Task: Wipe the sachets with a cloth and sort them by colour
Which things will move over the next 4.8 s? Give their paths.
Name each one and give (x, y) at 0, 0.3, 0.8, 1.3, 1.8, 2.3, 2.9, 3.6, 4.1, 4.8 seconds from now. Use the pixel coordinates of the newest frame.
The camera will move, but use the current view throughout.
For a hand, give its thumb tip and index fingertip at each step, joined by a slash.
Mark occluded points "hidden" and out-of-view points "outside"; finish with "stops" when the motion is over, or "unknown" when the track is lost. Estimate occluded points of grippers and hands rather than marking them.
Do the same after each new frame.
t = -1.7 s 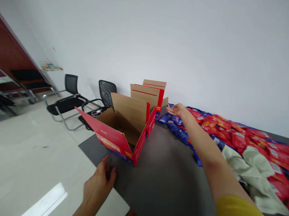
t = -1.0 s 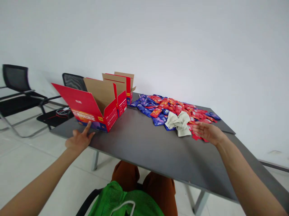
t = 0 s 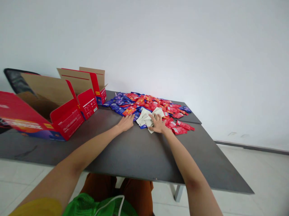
white cloth: (149, 118) (149, 119) (155, 129) (152, 132) (127, 145) (136, 128) (121, 140) (118, 143) (138, 129) (119, 143)
blue sachet: (136, 115) (136, 115) (128, 122) (124, 137) (113, 146) (118, 143) (120, 152) (118, 155) (118, 145) (115, 144)
left hand: (132, 122)/(134, 114) (126, 121)/(129, 112) (123, 127)/(125, 123) (129, 153)/(123, 145) (124, 161)/(120, 155) (121, 159)/(119, 153) (117, 159)/(119, 154) (114, 158)/(117, 157) (122, 154)/(116, 146) (108, 154)/(107, 146)
right hand: (149, 128)/(150, 115) (154, 121)/(152, 117) (165, 121)/(162, 118) (148, 139)/(151, 129) (130, 145)/(126, 138) (134, 130)/(134, 127) (122, 146)/(119, 140) (119, 149)/(115, 144) (140, 131)/(138, 126) (118, 152)/(114, 147)

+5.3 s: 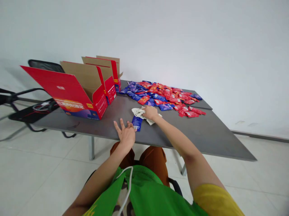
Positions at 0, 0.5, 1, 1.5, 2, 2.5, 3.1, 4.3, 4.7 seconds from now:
white cloth: (142, 114) (138, 122) (141, 113) (134, 121) (146, 112) (137, 124) (147, 118) (171, 126) (171, 126)
blue sachet: (137, 123) (136, 124) (136, 125) (137, 129) (131, 116) (133, 120) (136, 125) (116, 105) (115, 109)
left hand: (136, 129)/(133, 125) (135, 128)/(130, 124) (136, 128)/(132, 126) (134, 130)/(131, 125) (136, 123)/(131, 127) (137, 128)/(140, 124) (135, 126)/(135, 126) (115, 113)/(120, 108) (133, 98)/(134, 96)
right hand: (143, 114)/(143, 113) (138, 125)/(136, 123) (142, 113)/(140, 110) (135, 125)/(132, 122) (149, 111)/(146, 107) (141, 127)/(136, 121) (151, 118)/(145, 114) (166, 131)/(166, 124) (166, 132)/(166, 124)

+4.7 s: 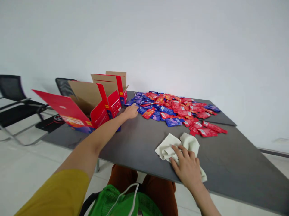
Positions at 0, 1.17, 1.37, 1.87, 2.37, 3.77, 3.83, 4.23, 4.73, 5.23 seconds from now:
white cloth: (178, 150) (176, 151) (178, 150) (152, 149) (158, 130) (156, 154) (154, 152) (155, 135) (169, 135) (146, 139)
blue sachet: hidden (153, 143) (154, 147) (156, 135) (151, 146) (151, 138) (151, 137) (150, 149) (153, 134) (153, 131)
left hand: (137, 112)/(139, 109) (155, 132)/(161, 127) (153, 136)/(155, 128) (152, 170)/(153, 156) (153, 166)/(152, 154) (151, 167)/(152, 156) (152, 167)/(152, 156) (152, 163)/(151, 155) (151, 144)/(151, 135) (149, 136)/(150, 135)
right hand: (173, 157)/(173, 146) (172, 161)/(180, 145) (175, 154)/(184, 147) (156, 151)/(155, 142) (158, 132)/(162, 129) (156, 160)/(148, 154) (156, 156)/(148, 150) (157, 135)/(159, 133) (173, 134)/(171, 129) (150, 142)/(151, 133)

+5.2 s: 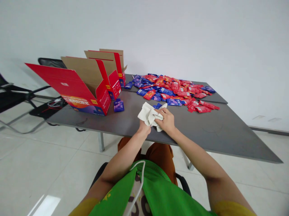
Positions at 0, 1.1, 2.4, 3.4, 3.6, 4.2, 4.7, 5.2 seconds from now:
white cloth: (150, 115) (168, 108) (168, 113) stops
blue sachet: (157, 107) (159, 121) (130, 102) (130, 102) (129, 102) (127, 101) (125, 101) (125, 101)
left hand: (154, 111)/(154, 111) (156, 121)/(159, 119) (126, 103)/(122, 100) (132, 106)/(119, 99) (130, 105)/(119, 100) (125, 104)/(118, 97) (146, 94)/(145, 93) (140, 96)/(141, 96)
right hand: (155, 117)/(154, 110) (169, 107)/(171, 102) (168, 114)/(168, 110) (169, 113)/(168, 110) (169, 113)/(168, 110) (168, 114)/(168, 110) (169, 115)/(168, 110) (169, 116)/(168, 110)

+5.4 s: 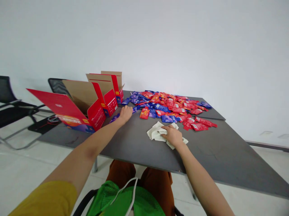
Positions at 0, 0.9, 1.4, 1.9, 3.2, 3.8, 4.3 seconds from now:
white cloth: (161, 133) (151, 137) (157, 127) (149, 140) (139, 137) (152, 124) (142, 136)
blue sachet: (134, 110) (141, 127) (147, 139) hidden (146, 128) (144, 137) hidden
left hand: (130, 110)/(131, 110) (149, 136)/(149, 136) (139, 138)/(141, 131) (142, 149)/(146, 145) (142, 133)/(141, 131) (138, 136)/(142, 135) (141, 136)/(142, 136)
right hand: (163, 134)/(162, 127) (151, 141)/(147, 131) (158, 129)/(159, 125) (150, 146)/(144, 137) (141, 139)/(139, 133) (154, 126)/(154, 120) (142, 139)/(138, 131)

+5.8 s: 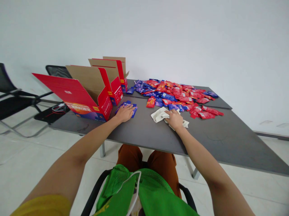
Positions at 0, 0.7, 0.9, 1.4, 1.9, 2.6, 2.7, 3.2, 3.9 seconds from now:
white cloth: (163, 116) (164, 115) (165, 115) (165, 117) (149, 128) (158, 115) (156, 119) (153, 118) (145, 127)
blue sachet: (133, 110) (128, 107) stops
red sachet: (151, 103) (151, 103) (152, 100) (149, 120) (149, 132) (148, 126) (149, 129) (148, 128) (144, 114)
left hand: (133, 111)/(136, 107) (146, 101)/(142, 100) (156, 101)/(153, 97) (149, 124)/(150, 117) (146, 131)/(143, 121) (149, 131)/(143, 122) (149, 132)/(145, 122) (154, 135)/(145, 124) (137, 121)/(142, 124)
right hand: (166, 117)/(165, 112) (164, 118)/(168, 105) (160, 120)/(168, 105) (164, 117)/(163, 112) (145, 127)/(143, 122) (154, 115)/(157, 112) (152, 118)/(154, 114) (148, 119)/(152, 117) (145, 125)/(142, 118)

